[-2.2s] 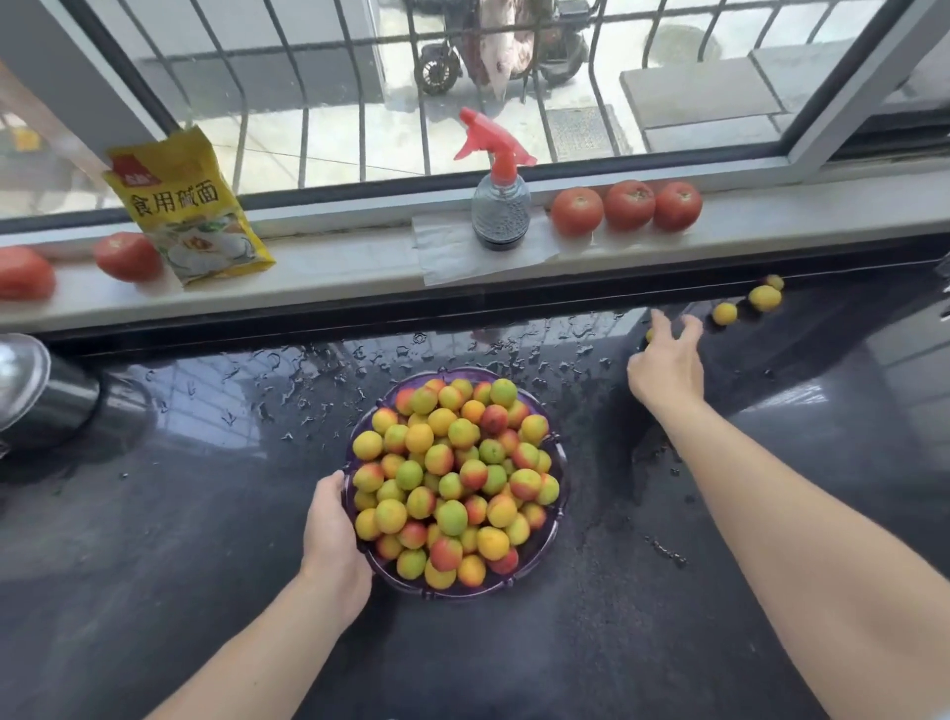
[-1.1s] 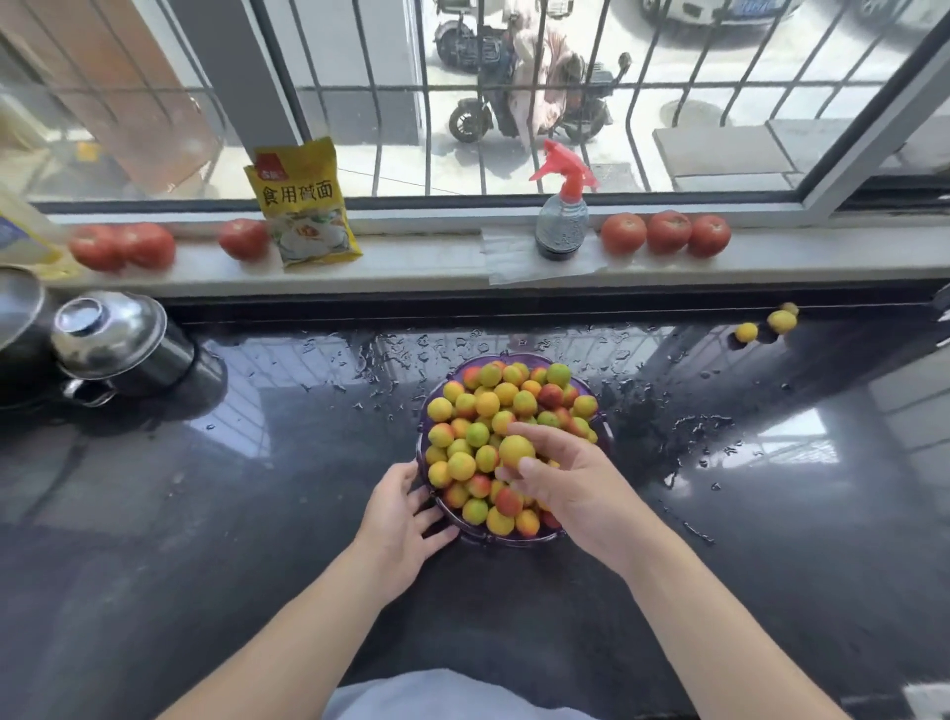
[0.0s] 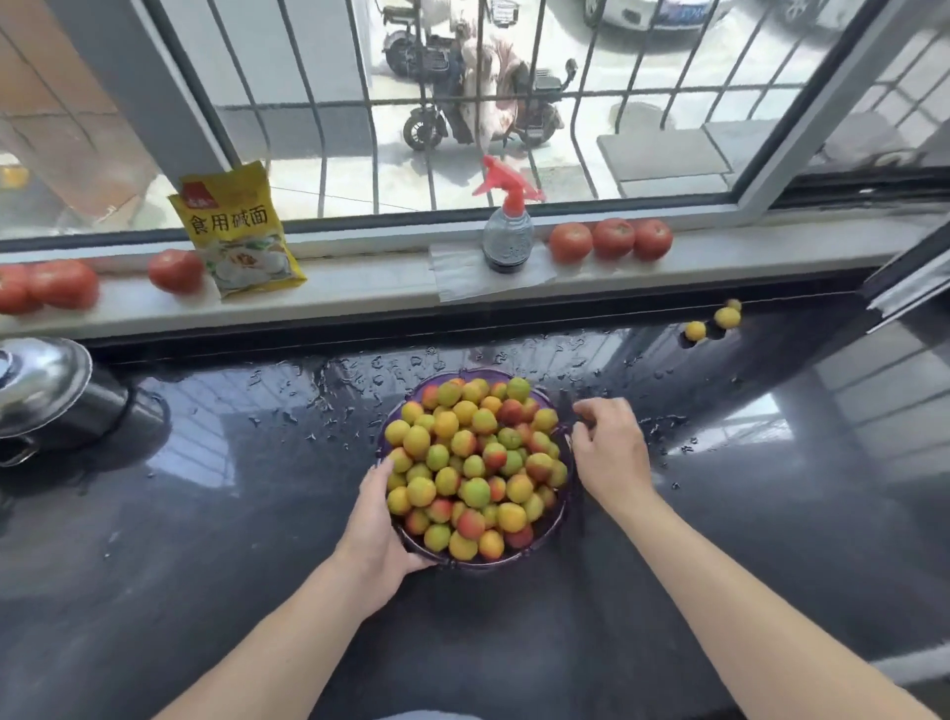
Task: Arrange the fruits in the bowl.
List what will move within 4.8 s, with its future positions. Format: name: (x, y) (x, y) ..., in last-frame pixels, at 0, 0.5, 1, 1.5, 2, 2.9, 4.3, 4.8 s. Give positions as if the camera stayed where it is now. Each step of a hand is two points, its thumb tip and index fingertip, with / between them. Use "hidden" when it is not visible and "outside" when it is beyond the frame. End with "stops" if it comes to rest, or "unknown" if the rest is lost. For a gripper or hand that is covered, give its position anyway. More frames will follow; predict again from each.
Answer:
small orange-yellow apricot: (695, 331) (682, 349) (670, 367) (618, 463) (576, 455) stops
larger yellow apricot: (727, 318) (727, 318) (727, 318) (727, 318) (727, 318) (727, 316) (574, 433) (543, 448)
left hand: (394, 455)/(427, 455) (461, 402)/(506, 408) (445, 437)/(475, 438) (451, 469)/(472, 462) (452, 476)/(470, 466) (440, 440)/(471, 443) (447, 436)/(471, 454) (446, 438)/(471, 452)
right hand: (582, 426)/(575, 412) (698, 352)/(695, 320) (663, 368)/(666, 355) (611, 474)/(614, 453) (567, 471)/(572, 444) (713, 340)/(715, 312) (581, 432)/(585, 401) (601, 408)/(591, 402)

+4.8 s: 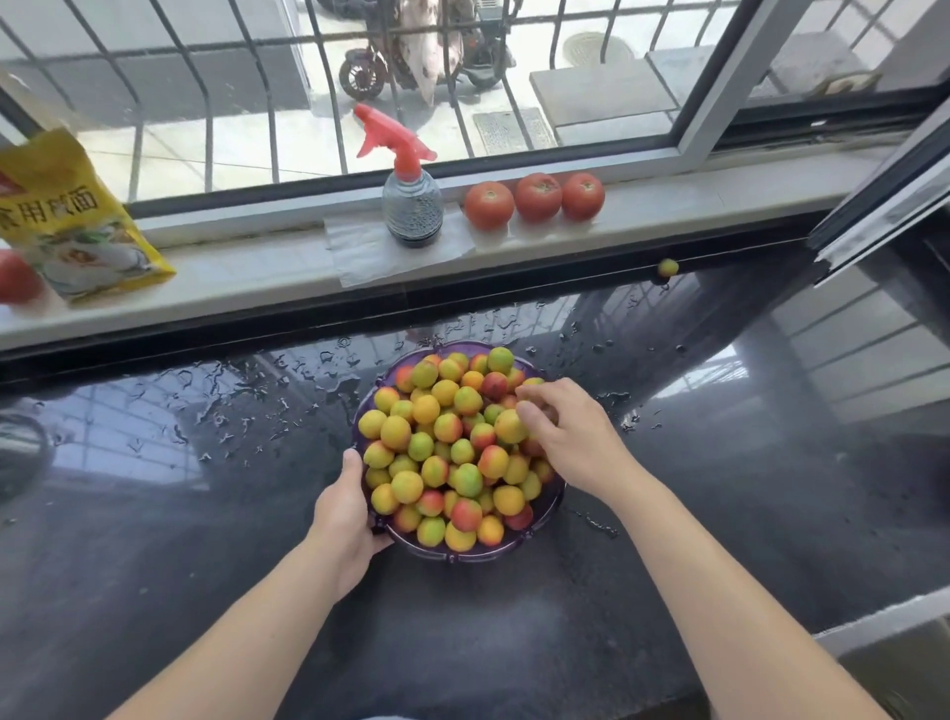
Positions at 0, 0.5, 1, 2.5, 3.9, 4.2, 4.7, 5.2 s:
small orange-yellow apricot: (493, 462) (493, 462) (493, 462) (493, 462) (493, 462) (493, 462) (372, 559) (369, 568)
left hand: (351, 450)/(388, 459) (348, 451)/(388, 447) (342, 455)/(385, 451) (185, 575)/(207, 542) (283, 656)/(304, 603) (283, 650)/(302, 573) (287, 673)/(300, 613) (283, 617)/(294, 535)
right hand: (521, 404)/(512, 395) (646, 306)/(646, 291) (655, 288)/(656, 270) (289, 592)/(279, 566) (354, 622)/(365, 578) (350, 645)/(358, 592) (360, 594)/(373, 557) (364, 595)/(383, 524)

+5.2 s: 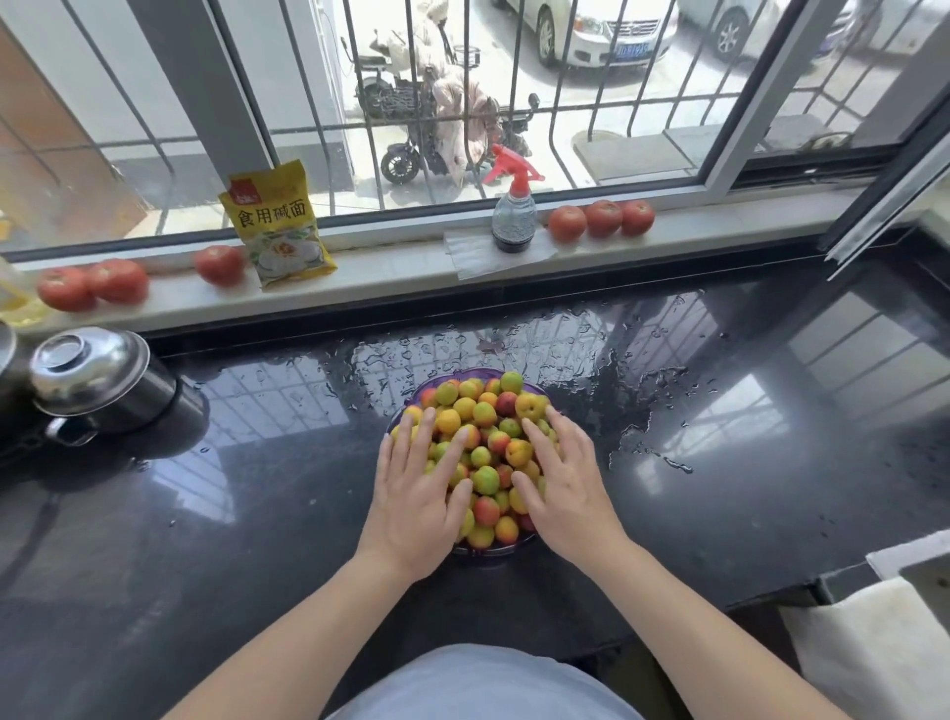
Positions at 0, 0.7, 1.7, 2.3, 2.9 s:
left hand: (466, 475)/(462, 428) (472, 479)/(474, 463) (461, 445)/(455, 397) (481, 462)/(480, 433) (458, 457)/(452, 414)
right hand: (518, 470)/(526, 422) (512, 461)/(506, 426) (500, 435)/(498, 403) (525, 422)/(515, 397) (523, 399)/(506, 395)

